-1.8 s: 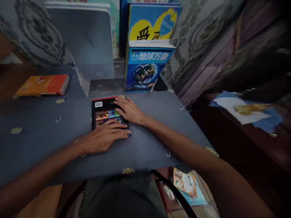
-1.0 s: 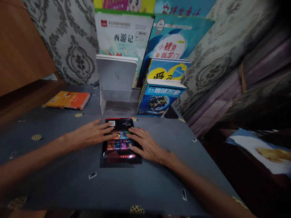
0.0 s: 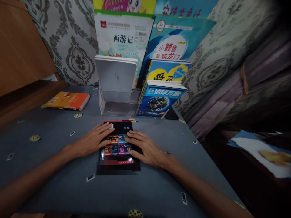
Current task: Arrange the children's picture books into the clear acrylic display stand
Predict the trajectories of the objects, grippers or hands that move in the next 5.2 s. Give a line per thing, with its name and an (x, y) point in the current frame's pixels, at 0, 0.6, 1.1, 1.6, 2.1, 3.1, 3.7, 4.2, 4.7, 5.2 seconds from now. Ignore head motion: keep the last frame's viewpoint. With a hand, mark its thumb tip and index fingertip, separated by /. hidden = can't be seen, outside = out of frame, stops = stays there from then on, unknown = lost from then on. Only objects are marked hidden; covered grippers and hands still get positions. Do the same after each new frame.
red and black book with mask cover: (118, 144) (113, 201) (113, 201) (117, 134) (120, 130) (119, 136) (118, 138) stops
left hand: (110, 140)/(115, 129) (99, 208)/(112, 171) outside/(101, 179) (95, 119)/(112, 116) (101, 114)/(112, 113) (105, 121)/(114, 121) (106, 122)/(112, 122) (112, 127)/(110, 124) (111, 129)/(106, 118) (111, 130)/(108, 122)
right hand: (128, 152)/(124, 140) outside/(122, 197) (138, 217)/(124, 198) (136, 128)/(135, 140) (135, 119)/(128, 126) (134, 123)/(131, 134) (132, 126)/(131, 131) (130, 132)/(128, 124) (111, 135)/(110, 125) (124, 135)/(126, 125)

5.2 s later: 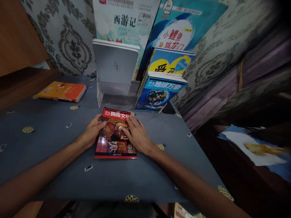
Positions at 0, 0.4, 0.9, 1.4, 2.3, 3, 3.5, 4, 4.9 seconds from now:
left hand: (110, 122)/(107, 114) (108, 118)/(107, 114) (105, 119)/(103, 113) (100, 121)/(104, 116) (120, 119)/(127, 116) (119, 118)/(128, 115) (123, 118)/(127, 117) (122, 144)/(134, 146) (120, 152)/(131, 156)
right hand: (122, 128)/(124, 118) (125, 138)/(129, 119) (126, 138)/(127, 122) (130, 137)/(127, 127) (127, 129)/(123, 125) (127, 120)/(123, 119) (128, 120)/(123, 114) (128, 121)/(123, 114) (131, 152)/(127, 136)

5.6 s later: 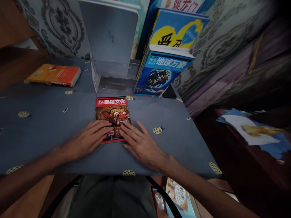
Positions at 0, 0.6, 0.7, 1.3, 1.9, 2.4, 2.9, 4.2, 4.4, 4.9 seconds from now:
red and black book with mask cover: (113, 117) (112, 119) (113, 119) (116, 118) (116, 88) (117, 93) (117, 91) (109, 17) (111, 23) (112, 30)
left hand: (104, 135)/(115, 131) (100, 119)/(101, 109) (100, 118)/(101, 108) (105, 104)/(106, 101) (96, 76)/(101, 66) (98, 92)/(101, 82) (99, 91)/(100, 93) (85, 29)/(78, 18) (86, 30)/(80, 22) (87, 34)/(83, 29)
right hand: (123, 144)/(116, 132) (120, 120)/(116, 113) (121, 117)/(118, 110) (125, 114)/(126, 101) (135, 92)/(130, 88) (132, 105)/(128, 100) (133, 101)/(128, 97) (135, 38)/(130, 34) (133, 44)/(129, 44) (132, 49)/(128, 50)

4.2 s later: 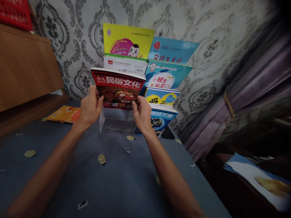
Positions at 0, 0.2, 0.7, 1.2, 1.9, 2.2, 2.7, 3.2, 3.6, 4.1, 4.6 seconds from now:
red and black book with mask cover: (118, 92) (119, 94) (119, 96) (119, 95) (119, 97) (118, 102) (118, 103) (118, 104) stops
left hand: (103, 96)/(100, 91) (103, 97)/(100, 92) (103, 98)/(101, 94) (104, 97)/(102, 94) (104, 99)/(104, 97) (103, 104)/(105, 101) (103, 104)/(105, 104) (103, 105)/(106, 102) (103, 104)/(106, 98) stops
right hand: (134, 102)/(131, 100) (133, 104)/(130, 104) (132, 106)/(129, 106) (132, 105)/(129, 104) (132, 107)/(129, 106) (130, 108)/(130, 104) (128, 108)/(128, 99) stops

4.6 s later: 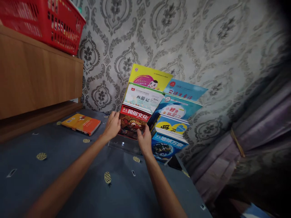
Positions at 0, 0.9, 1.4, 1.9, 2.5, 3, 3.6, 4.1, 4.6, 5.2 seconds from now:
orange and yellow paperback book: (81, 124) (81, 124) (81, 124) (81, 122) (82, 125) (81, 139) (81, 154) (117, 182) (118, 183) (121, 184)
left hand: (118, 120)/(122, 115) (118, 120)/(122, 113) (111, 116)/(116, 109) (95, 131)/(92, 124) (89, 135)/(89, 128) (80, 155)/(89, 148) (80, 139)/(77, 137) (100, 163)/(102, 159) (100, 165)/(103, 159) (124, 187)/(127, 171)
right hand: (138, 129)/(141, 121) (137, 129)/(142, 121) (136, 133)/(143, 123) (119, 164)/(118, 151) (118, 166)/(114, 156) (117, 166)/(114, 157) (117, 164)/(113, 157) (109, 171)/(105, 159) (116, 183)/(120, 164) (129, 183)/(131, 166)

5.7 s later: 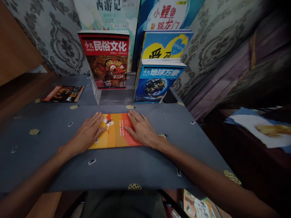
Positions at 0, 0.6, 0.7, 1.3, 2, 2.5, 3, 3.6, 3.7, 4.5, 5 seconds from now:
orange and yellow paperback book: (115, 130) (111, 145) (108, 146) (108, 145) (107, 145) (111, 134) (112, 133) (113, 134) (112, 135) (111, 124) (108, 126)
left hand: (104, 129)/(105, 118) (104, 122)/(114, 117) (108, 121)/(117, 116) (87, 144)/(93, 134) (94, 156)/(96, 135) (99, 164)/(109, 145) (105, 177)/(116, 160) (102, 139)/(104, 125) (102, 135)/(103, 122) (103, 119)/(103, 108) (95, 126)/(102, 120)
right hand: (124, 126)/(126, 114) (124, 156)/(128, 149) (122, 165)/(125, 158) (71, 149)/(76, 128) (109, 131)/(107, 119) (116, 124)/(116, 114) (119, 122)/(120, 113) (118, 157)/(122, 132) (117, 159)/(122, 133) (122, 135)/(125, 118) (129, 123)/(122, 120)

